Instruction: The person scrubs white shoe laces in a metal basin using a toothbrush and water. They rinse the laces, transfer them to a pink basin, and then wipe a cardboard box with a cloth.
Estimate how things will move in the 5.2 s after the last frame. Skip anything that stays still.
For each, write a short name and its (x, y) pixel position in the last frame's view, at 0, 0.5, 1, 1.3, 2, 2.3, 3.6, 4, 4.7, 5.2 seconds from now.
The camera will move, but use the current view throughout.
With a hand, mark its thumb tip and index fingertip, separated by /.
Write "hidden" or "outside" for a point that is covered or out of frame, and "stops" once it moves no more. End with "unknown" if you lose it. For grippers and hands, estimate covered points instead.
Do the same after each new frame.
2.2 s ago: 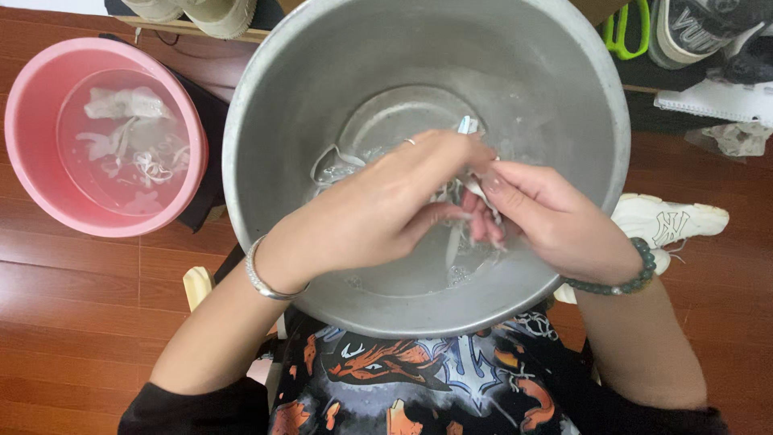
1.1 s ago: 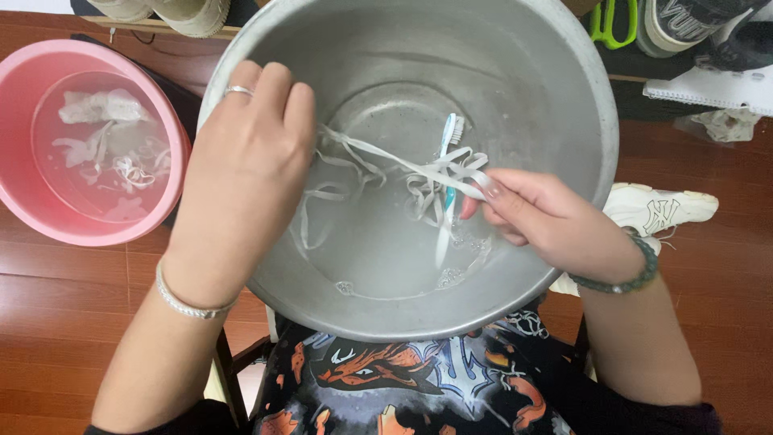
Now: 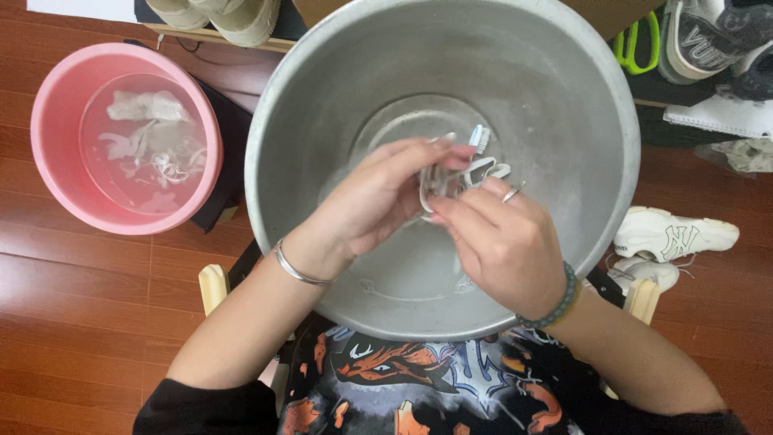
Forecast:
wet white shoelaces: (457, 181) (455, 181) (454, 176) (454, 177) (462, 181) (464, 195) (468, 183) (486, 176) (474, 176) (488, 145)
left hand: (435, 145)/(464, 157) (445, 189)/(452, 194) (447, 196)/(458, 181) (444, 194)/(458, 162) (434, 209)/(459, 185) (456, 213)/(450, 197) (432, 195)/(436, 165) (453, 208)/(452, 187) (476, 198)/(471, 163) (447, 186)/(442, 165)
right hand: (446, 219)/(436, 203) (471, 166)/(471, 150) (474, 172)/(515, 145) (470, 185)/(514, 151) (478, 190)/(499, 169) (473, 194)/(490, 166) (508, 174)/(496, 167) (500, 182)/(505, 172) (436, 225)/(438, 144) (509, 129)/(479, 111)

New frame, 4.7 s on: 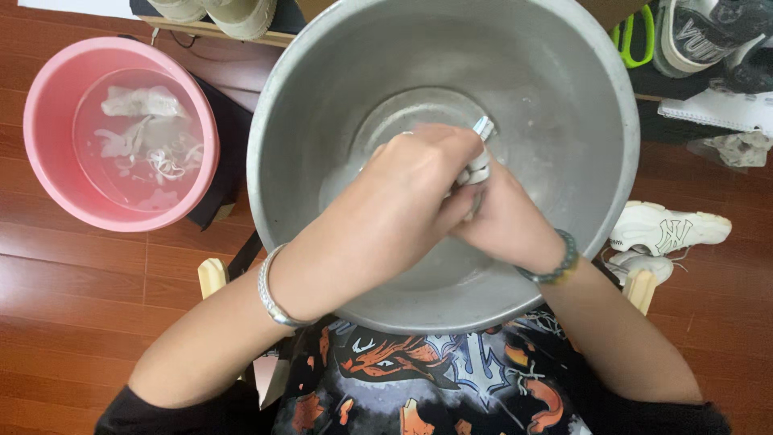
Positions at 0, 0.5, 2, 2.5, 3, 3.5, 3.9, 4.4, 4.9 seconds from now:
wet white shoelaces: (473, 173) (487, 143) (428, 185) (432, 208) (434, 196) (435, 182) (450, 199) (428, 136) (363, 165)
left hand: (476, 194)/(472, 159) (446, 183)/(442, 161) (404, 153)/(455, 143) (403, 148)/(434, 158) (430, 145)/(453, 185) (453, 166)/(468, 201) (450, 155)/(459, 174) (446, 152)/(422, 141) (411, 192)/(399, 165)
right hand: (433, 222)/(437, 141) (508, 128)/(479, 109) (434, 177)/(398, 154) (435, 213)/(402, 135) (459, 153)/(426, 131) (477, 174)/(437, 164) (463, 156)/(427, 149) (444, 174)/(451, 158) (457, 190)/(460, 170)

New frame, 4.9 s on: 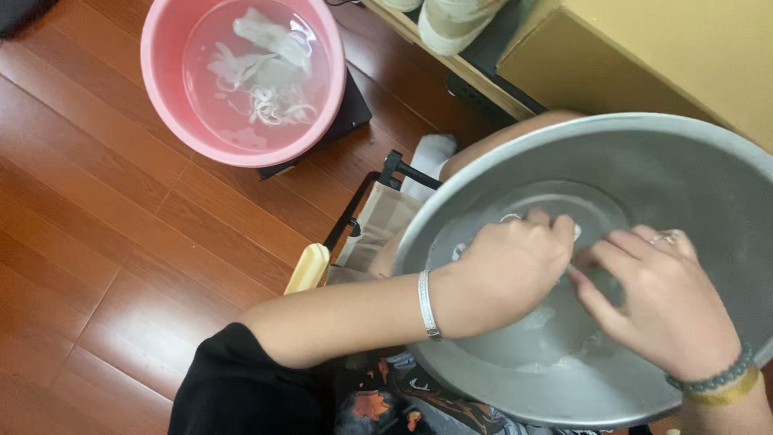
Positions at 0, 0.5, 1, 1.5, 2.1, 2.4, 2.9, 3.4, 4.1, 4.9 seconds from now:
wet white shoelaces: (513, 224) (393, 133) (268, 104) (257, 124) stops
large metal basin: (592, 268) (592, 268) (592, 268) (592, 268) (573, 256) (629, 227) outside outside outside outside
white and teal toothbrush: (547, 269) (547, 269) (547, 269) (547, 269) (547, 269) (547, 269) (547, 269) (547, 269) (736, 64) outside
left hand: (543, 264)/(545, 238) (371, 78)/(400, 91) (276, 106)/(263, 107) (319, 143)/(305, 147) (419, 200)/(395, 215) (463, 140)/(428, 166) outside outside outside outside
right hand: (582, 280)/(593, 266) (592, 284)/(585, 276) (586, 283)/(574, 260) (605, 299)/(608, 278) (676, 304)/(707, 314) (755, 281)/outside outside outside outside outside

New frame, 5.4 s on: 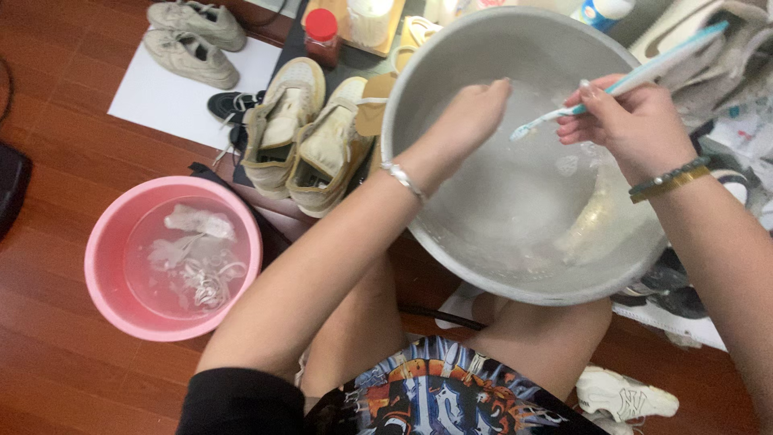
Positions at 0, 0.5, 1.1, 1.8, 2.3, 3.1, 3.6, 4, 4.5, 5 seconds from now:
wet white shoelaces: (203, 284) (203, 284) (203, 284) (203, 284) (211, 260) (168, 249) stops
white and teal toothbrush: (616, 88) (440, 79) (275, 227) (269, 232) (262, 232) (253, 233) (274, 232) (277, 226) hidden hidden
white cloth: (199, 222) (199, 222) (199, 222) (179, 206) (198, 240) (219, 262) stops
left hand: (504, 84)/(505, 121) (317, 79)/(341, 140) (245, 252)/(259, 263) (229, 247)/(235, 240) (210, 237)/(215, 235) (224, 224)/(226, 224) (227, 218)/(225, 218) (224, 233)/(236, 238) (202, 227)/(217, 219) (230, 217)/(228, 206)
right hand: (589, 81)/(573, 97) (337, 111)/(336, 119) (234, 245)/(241, 243) (247, 232)/(234, 216) (250, 230)/(256, 229) (241, 241)/(249, 238) (248, 239)/(254, 242) (252, 229)/(260, 231) (223, 239)/(226, 222) (241, 208)/(233, 217)

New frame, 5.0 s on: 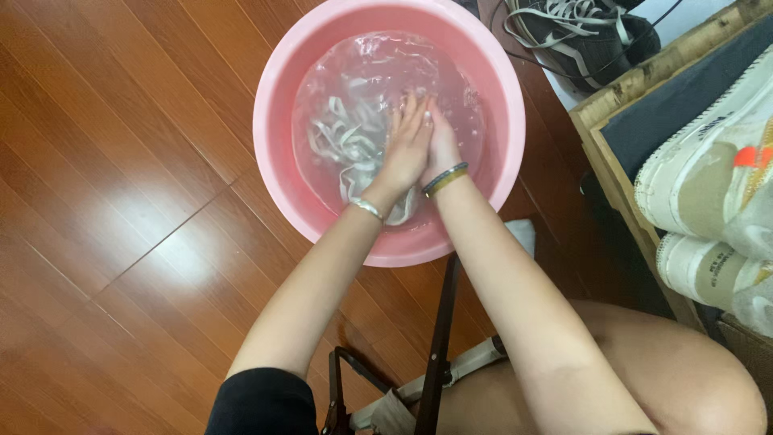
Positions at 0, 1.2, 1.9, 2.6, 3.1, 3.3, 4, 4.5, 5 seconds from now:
left hand: (428, 120)/(429, 96) (416, 123)/(430, 126) (413, 107)/(410, 101) (407, 125)/(403, 105) (401, 129)/(400, 113) (378, 149)/(384, 135) (370, 148)/(375, 138) (373, 149)/(378, 144) (402, 175)/(406, 94)
right hand: (434, 106)/(409, 101) (425, 99)/(422, 91) (428, 120)/(424, 119) (419, 130)/(418, 124) (409, 129)/(416, 112) (408, 133)/(410, 120) (391, 135)/(390, 128) (392, 141)/(389, 136) (368, 190)/(377, 108)

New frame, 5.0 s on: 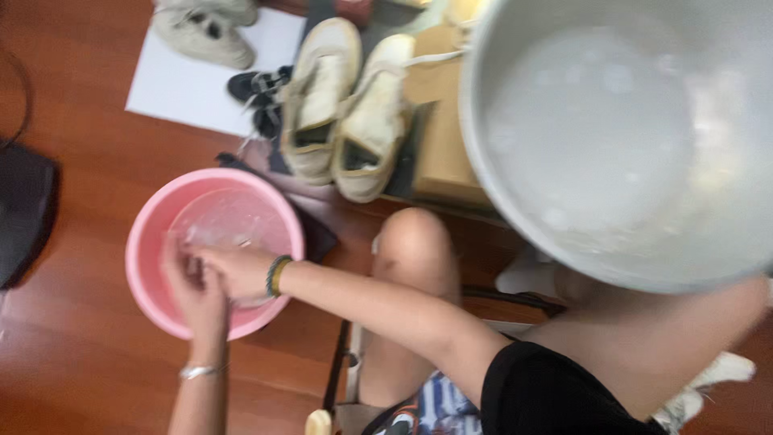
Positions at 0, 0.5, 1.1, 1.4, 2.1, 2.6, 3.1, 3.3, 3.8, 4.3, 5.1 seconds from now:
large metal basin: (628, 127) (628, 127) (495, 168) (528, 180) (610, 172) (616, 167) (603, 167) (607, 164) (644, 154) outside outside
loose bunch of white shoelaces: (444, 51) (444, 51) (444, 51) (444, 51) (444, 51) (444, 51) (444, 51) (470, 10) (447, 14) outside (664, 53)
left hand: (212, 266)/(172, 236) outside (544, 5)/outside (498, 25)/(468, 34) outside outside outside (486, 44)/outside outside outside outside/(671, 5)
right hand: (210, 287)/(181, 250) (414, 146)/(392, 80) outside outside (749, 134)/(750, 111) outside (765, 127)/(754, 108) (746, 154)/(733, 132) (755, 154)/(741, 138) outside outside

